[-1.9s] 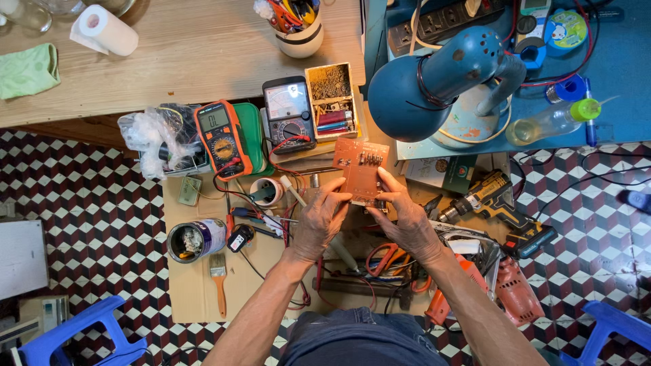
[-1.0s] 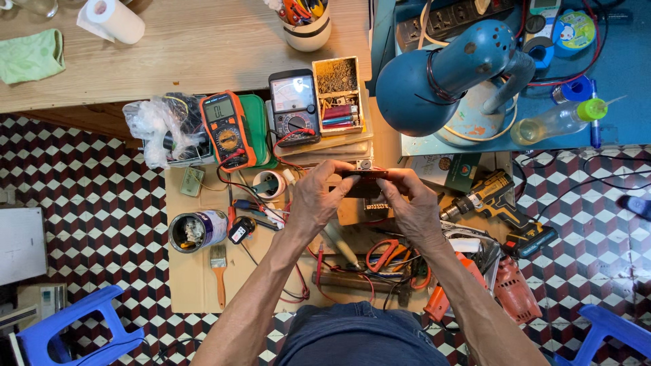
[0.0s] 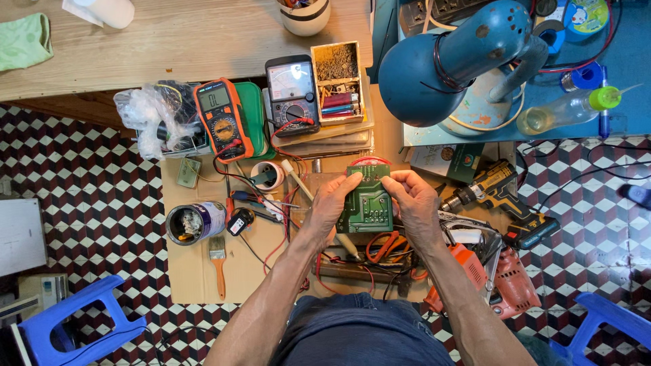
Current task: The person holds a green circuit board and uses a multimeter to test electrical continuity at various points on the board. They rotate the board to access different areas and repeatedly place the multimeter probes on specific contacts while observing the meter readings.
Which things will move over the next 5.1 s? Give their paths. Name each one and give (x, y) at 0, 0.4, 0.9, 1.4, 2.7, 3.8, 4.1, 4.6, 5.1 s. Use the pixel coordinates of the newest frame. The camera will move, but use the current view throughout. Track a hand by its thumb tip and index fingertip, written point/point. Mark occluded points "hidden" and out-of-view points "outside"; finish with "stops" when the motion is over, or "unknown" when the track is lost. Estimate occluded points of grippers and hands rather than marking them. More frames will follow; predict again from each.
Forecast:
green circuit board with brown reverse: (367, 199) (367, 200) (371, 198) (370, 201) (384, 184) (394, 173) (391, 174) (387, 178) (386, 179)
left hand: (356, 174)/(370, 181) (354, 176)/(370, 185) (364, 181)/(372, 181) (363, 182)/(371, 187) (378, 167)/(384, 161) (388, 156)/(396, 155) (387, 159)/(394, 157) (386, 158)/(392, 159) (387, 164)/(391, 163)
right hand: (388, 181)/(384, 180) (389, 181)/(385, 181) (391, 181)/(388, 181) (391, 182)/(388, 183) (404, 168)/(402, 169) (414, 157)/(412, 158) (411, 158)/(409, 159) (404, 161)/(402, 161) (404, 162)/(402, 162)

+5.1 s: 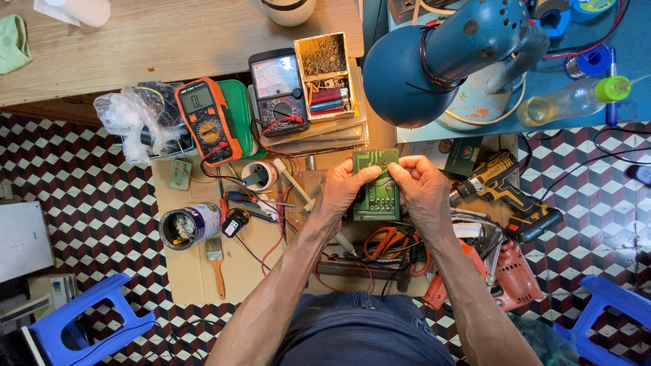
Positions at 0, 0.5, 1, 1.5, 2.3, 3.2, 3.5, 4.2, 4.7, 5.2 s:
green circuit board with brown reverse: (375, 185) (373, 189) (373, 189) (373, 191) (372, 193) (311, 197) (299, 208) (315, 196) (319, 208) (347, 225)
left hand: (376, 170)/(380, 167) (358, 157)/(376, 169) (369, 173)/(378, 171) (369, 173)/(376, 172) (371, 176)/(377, 175) (304, 178)/(310, 176) (286, 195)/(292, 202) (301, 187)/(303, 181) (304, 206)/(310, 196) (324, 216)/(337, 204)
right hand: (393, 167)/(392, 167) (391, 171)/(389, 172) (391, 170)/(389, 171) (389, 171)/(387, 172) (387, 174)/(383, 175) (417, 176)/(406, 178) (424, 200)/(415, 207) (415, 248)/(405, 254) (398, 260)/(391, 259) (365, 246)/(367, 226)

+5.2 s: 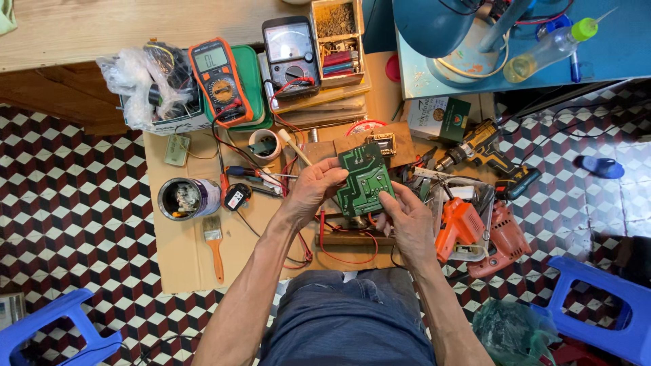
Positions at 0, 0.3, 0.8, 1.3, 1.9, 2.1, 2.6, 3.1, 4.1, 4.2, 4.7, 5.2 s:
green circuit board with brown reverse: (364, 180) (383, 158) (388, 133) (389, 129) (383, 135) stops
left hand: (344, 171)/(353, 164) (365, 146)/(374, 140) (372, 119)/(380, 115) (371, 110)/(382, 113) (376, 121)/(382, 124) (375, 123)/(379, 126) (376, 131)/(378, 123) stops
right hand: (384, 196)/(381, 183) (401, 176)/(400, 162) (404, 147)/(401, 139) (405, 143)/(400, 137) (398, 150)/(393, 144) (397, 150)/(392, 145) (395, 150)/(389, 144) (393, 152)/(388, 145) (403, 147)/(391, 144) (408, 148)/(391, 143) (411, 152)/(394, 143) (406, 153)/(394, 143)

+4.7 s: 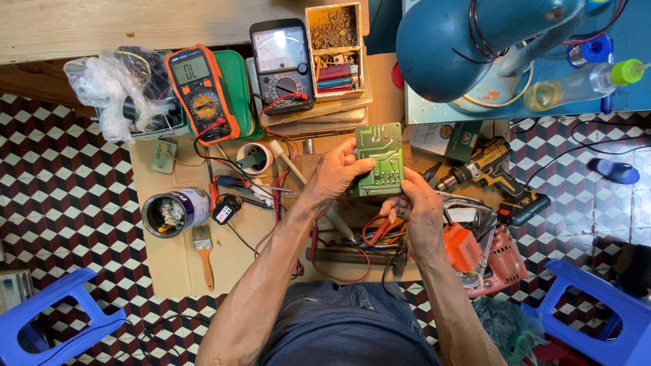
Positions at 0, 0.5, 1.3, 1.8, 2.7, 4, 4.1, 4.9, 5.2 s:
green circuit board with brown reverse: (378, 161) (376, 160) (374, 161) (374, 159) (394, 152) (376, 163) (376, 163) (372, 169) (366, 175)
left hand: (372, 161)/(377, 143) (371, 160)/(375, 141) (367, 157)/(372, 144) (362, 150)/(372, 143) (358, 179)/(364, 160) (351, 161)/(355, 156) (350, 160)/(355, 157) (349, 164)/(352, 162) (344, 168)/(349, 169)
right hand: (409, 182)/(392, 166) (403, 183)/(391, 165) (392, 186)/(388, 165) (387, 190)/(391, 164) (402, 184)/(406, 160) (389, 194)/(391, 168) (390, 194)/(391, 169) (386, 197)/(385, 173) (406, 175)/(399, 166)

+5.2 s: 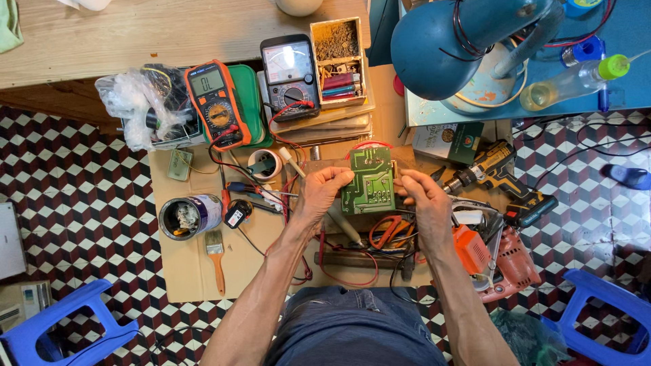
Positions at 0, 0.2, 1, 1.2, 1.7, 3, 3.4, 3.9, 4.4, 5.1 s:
green circuit board with brown reverse: (370, 181) (372, 184) (374, 185) (372, 187) (373, 189) (371, 191) (371, 193) (371, 192) (368, 189) (370, 165)
left hand: (349, 174)/(354, 176) (352, 177)/(355, 178) (353, 178)/(356, 179) (353, 179)/(356, 179) (354, 180)/(357, 181) (353, 182)/(356, 183) (352, 184)/(357, 184) (352, 184)/(356, 184) (349, 184)/(351, 179) (353, 154)/(355, 148)
right hand: (408, 179)/(402, 172) (402, 164)/(396, 154) (393, 169)/(393, 155) (392, 171)/(391, 159) (392, 171)/(390, 161) (391, 174)/(390, 165) (389, 175)/(387, 166) (392, 174)/(386, 166) (391, 172)/(389, 156) (393, 145)/(392, 131)

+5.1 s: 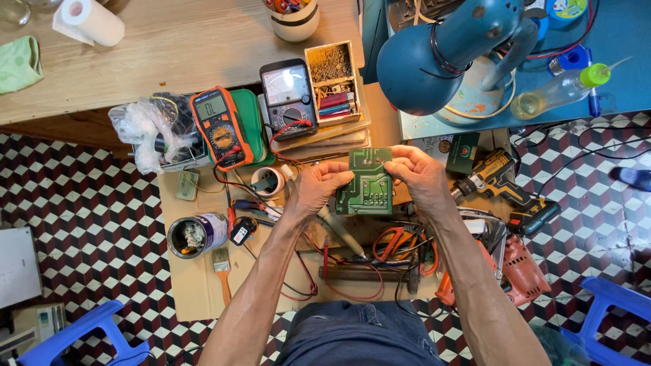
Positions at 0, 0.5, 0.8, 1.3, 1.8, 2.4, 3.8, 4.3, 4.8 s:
green circuit board with brown reverse: (367, 183) (367, 163) (368, 166) (369, 179) (368, 181) (367, 182) (365, 189) (367, 192) (326, 182)
left hand: (350, 174)/(353, 168) (348, 157)/(349, 152) (351, 158)/(351, 153) (361, 165)/(370, 166) (360, 167)/(367, 171) (359, 168)/(365, 168) (355, 176)/(361, 180) (354, 179)/(358, 186) (317, 178)/(320, 172)
right hand: (388, 164)/(387, 151) (390, 151)/(388, 146) (391, 151)/(387, 145) (387, 159)/(384, 156) (386, 161)/(384, 159) (386, 163)/(385, 161) (385, 172)/(380, 169) (385, 172)/(381, 170) (418, 172)/(413, 163)

